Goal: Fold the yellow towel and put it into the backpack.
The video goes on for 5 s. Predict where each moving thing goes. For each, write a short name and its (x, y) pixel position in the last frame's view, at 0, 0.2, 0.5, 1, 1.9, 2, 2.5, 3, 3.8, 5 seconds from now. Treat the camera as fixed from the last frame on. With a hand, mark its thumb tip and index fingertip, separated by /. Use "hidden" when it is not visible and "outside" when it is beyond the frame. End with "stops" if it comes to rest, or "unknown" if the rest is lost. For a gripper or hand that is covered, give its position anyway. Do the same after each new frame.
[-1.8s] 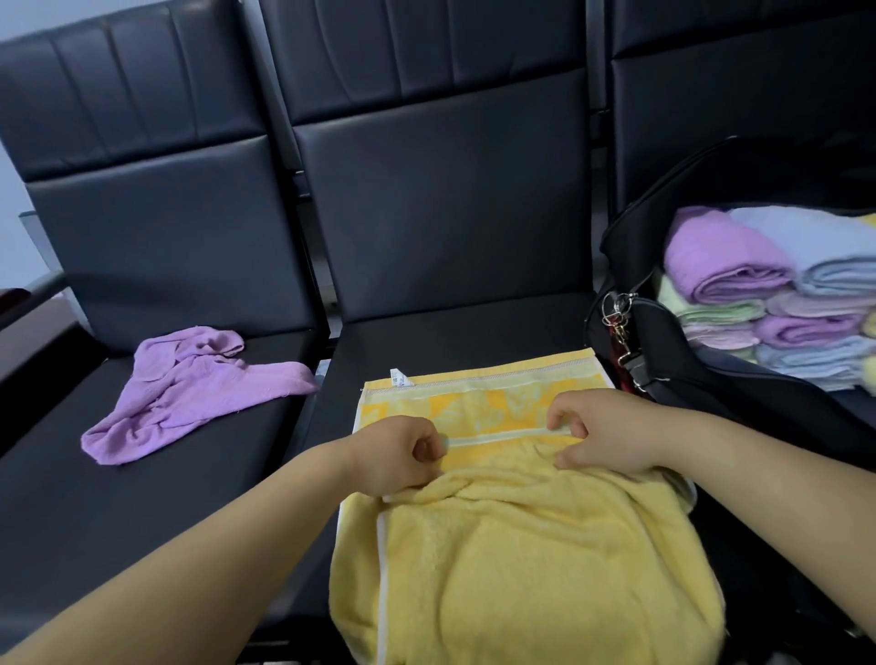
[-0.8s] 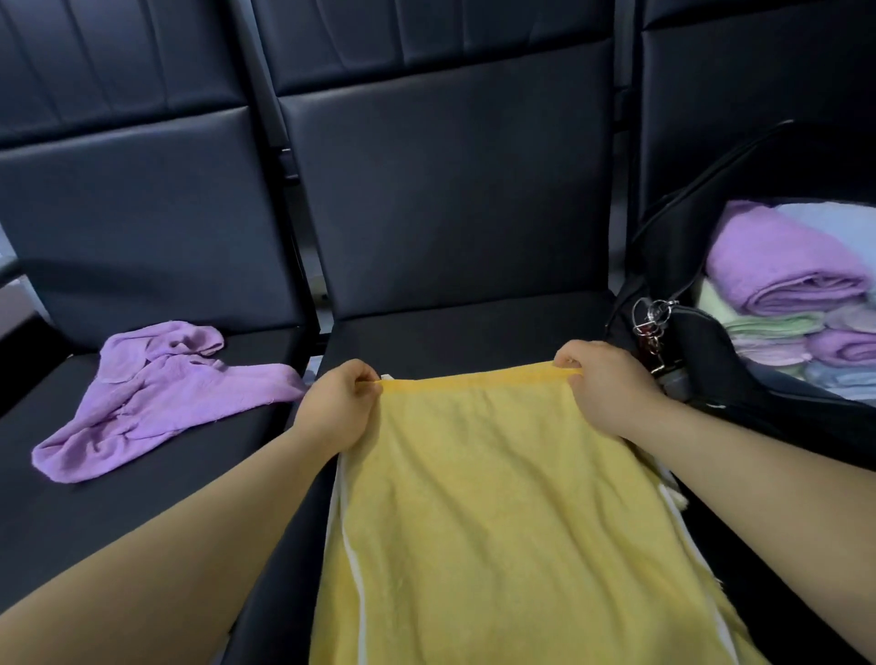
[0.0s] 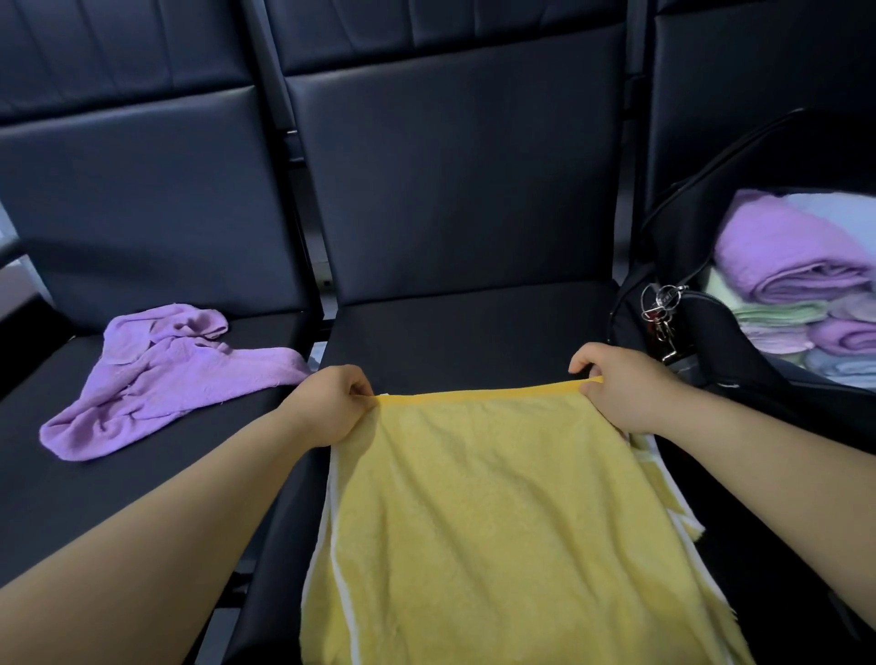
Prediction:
yellow towel: (504, 528) (503, 526) (504, 524) (469, 493) (460, 465) (460, 459) (455, 458) (464, 454) (470, 464) (467, 462)
left hand: (368, 392)/(368, 400) (374, 399)/(370, 398) (365, 389)/(358, 396) (309, 346)/(316, 341) (288, 510)/(306, 499) (292, 494)/(312, 486) (325, 392)/(326, 389) (314, 355)/(314, 335) (345, 364)/(337, 348) (429, 422)/(417, 378)
right hand: (585, 382)/(571, 373) (598, 393)/(566, 373) (602, 386)/(573, 376) (568, 332)/(555, 331) (598, 473)/(578, 460) (595, 464)/(578, 454) (496, 402)/(493, 370) (495, 399)/(509, 357) (502, 413)/(512, 374) (585, 350)/(576, 320)

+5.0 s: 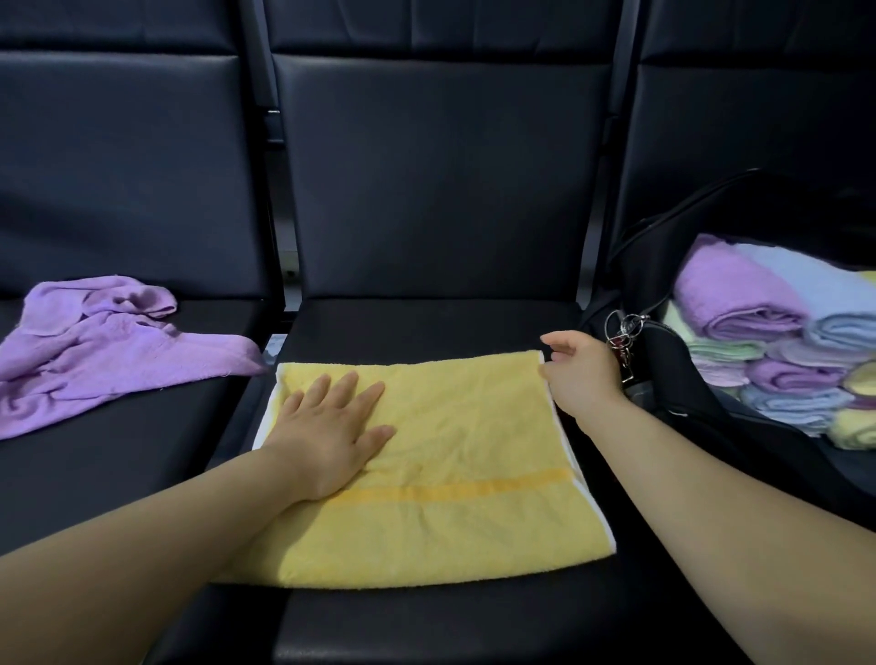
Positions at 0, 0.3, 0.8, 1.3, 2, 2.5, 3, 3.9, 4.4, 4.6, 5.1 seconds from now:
yellow towel: (424, 470) (412, 473) (412, 476) (416, 488) (413, 499) (427, 529) (431, 506) (461, 478) (481, 462) (480, 450) (492, 558)
left hand: (390, 426)/(381, 380) (375, 408)/(364, 403) (288, 520)/(283, 500) (306, 543)/(335, 509) (178, 572)/(227, 475) (244, 457)/(261, 444) (280, 426)/(300, 414) (420, 450)/(410, 407) (455, 627)/(482, 571) (425, 584)/(476, 547) (395, 484)/(409, 469)
right hand: (548, 367)/(542, 337) (487, 435)/(478, 421) (530, 519)/(509, 482) (563, 515)/(553, 489) (572, 473)/(573, 437) (559, 457)/(554, 437) (554, 435)/(542, 429) (531, 533)/(525, 523) (520, 581)/(505, 529) (524, 597)/(504, 519) (554, 511)/(547, 484)

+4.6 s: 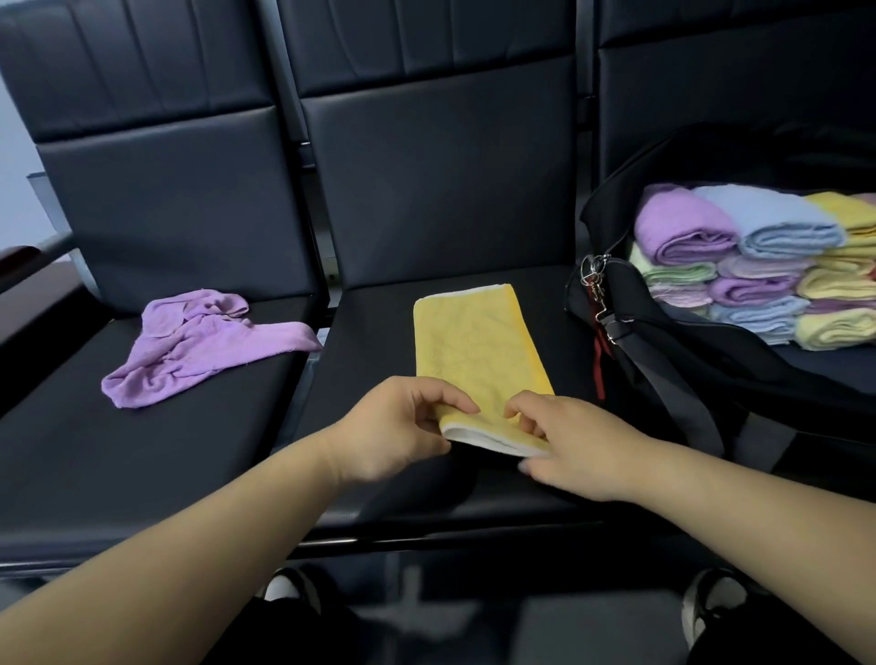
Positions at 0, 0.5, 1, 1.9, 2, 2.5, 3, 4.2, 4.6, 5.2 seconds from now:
yellow towel: (479, 366) (486, 426) (503, 423) (503, 398) (501, 400) (506, 409) (502, 393) (551, 368) (747, 223) (870, 153)
left hand: (443, 452)/(474, 420) (410, 371)/(419, 362) (449, 349)/(456, 345) (478, 426)/(491, 396) (476, 441)/(486, 397) (458, 404)/(454, 370) (450, 372)/(442, 363) (485, 347)/(504, 320) (658, 197)/(692, 158) (745, 162)/(768, 160)
right hand: (520, 467)/(503, 416) (526, 388)/(518, 369) (557, 366)/(543, 361) (512, 438)/(506, 419) (520, 462)/(507, 418) (532, 387)/(524, 383) (538, 367)/(539, 351) (567, 375)/(556, 357) (769, 220)/(766, 181) (870, 181)/outside

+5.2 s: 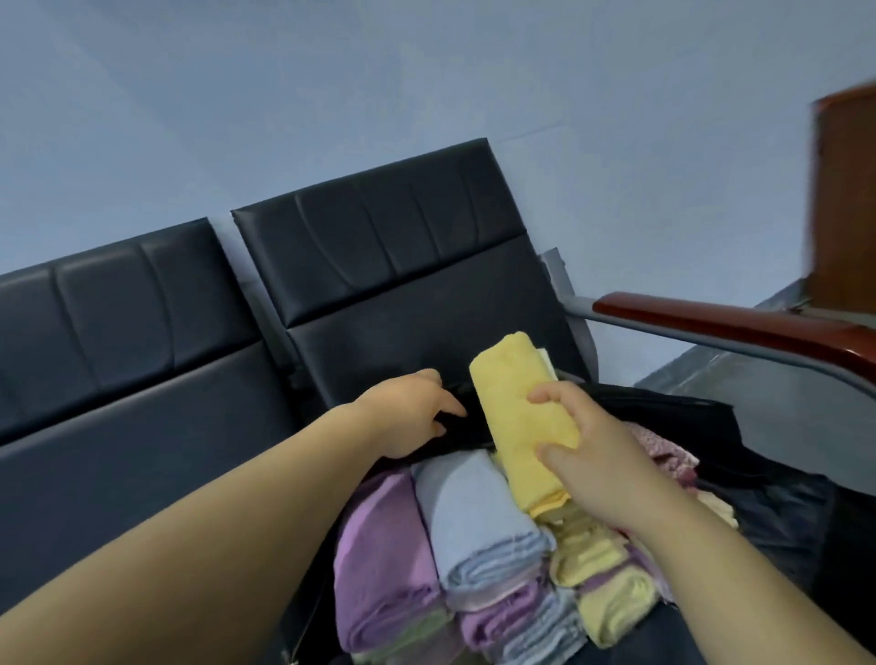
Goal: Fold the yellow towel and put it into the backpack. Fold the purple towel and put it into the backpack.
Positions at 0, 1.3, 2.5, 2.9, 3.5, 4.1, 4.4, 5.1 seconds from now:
yellow towel: (524, 422) (496, 456) stops
left hand: (443, 424)/(468, 410) outside/(111, 620) outside outside outside outside outside outside
right hand: (543, 443)/(524, 398) (241, 653)/(254, 575) outside outside outside outside outside outside

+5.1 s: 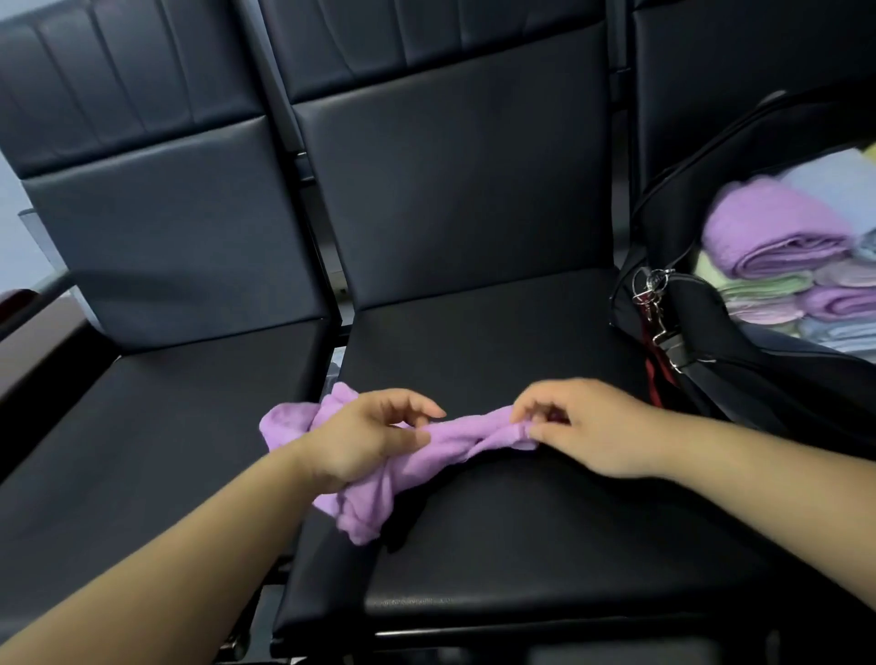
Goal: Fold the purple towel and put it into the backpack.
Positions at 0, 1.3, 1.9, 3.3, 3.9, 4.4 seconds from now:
purple towel: (404, 455) (521, 428) (503, 411) (550, 340) hidden hidden
left hand: (425, 439)/(438, 426) (509, 371)/(522, 364) (451, 340)/(482, 344) outside unknown
right hand: (523, 428)/(519, 432) (573, 355)/(571, 339) (579, 298)/(557, 282) (541, 145)/(523, 93) (720, 99)/(648, 42) outside

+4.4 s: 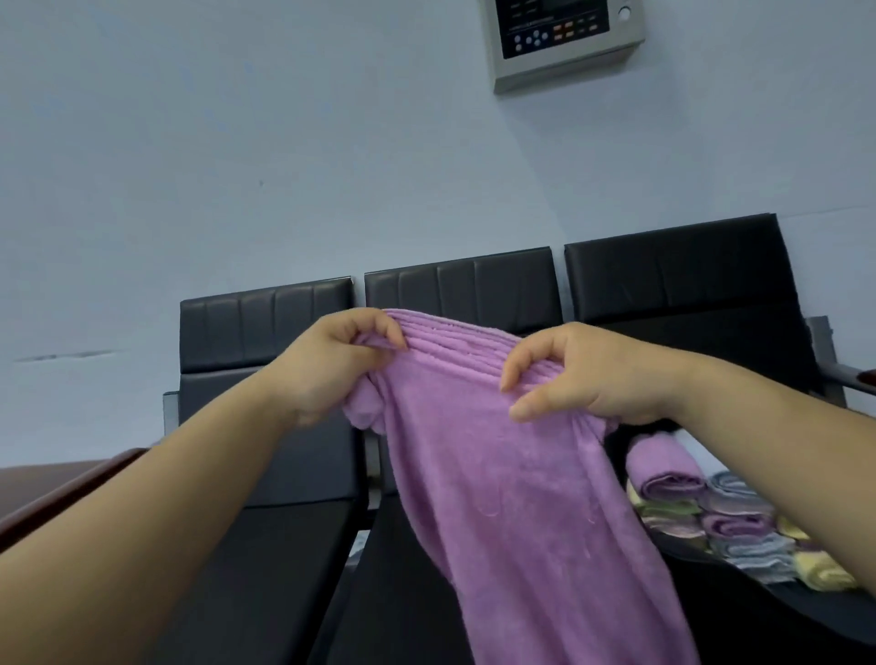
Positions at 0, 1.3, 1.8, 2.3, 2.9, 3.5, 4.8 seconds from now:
purple towel: (520, 500) (446, 419) (495, 631) (506, 658) outside outside (446, 602)
left hand: (385, 359)/(403, 351) (380, 429)/(406, 417) (406, 608)/(422, 584) (412, 621)/(435, 616) (413, 608)/(424, 607) (392, 582)/(388, 588) (334, 466)/(346, 468)
right hand: (509, 417)/(507, 394) (517, 417)/(490, 414) (545, 600)/(529, 586) (548, 622)/(536, 616) (554, 613)/(537, 602) (565, 575)/(548, 570) (523, 448)/(517, 439)

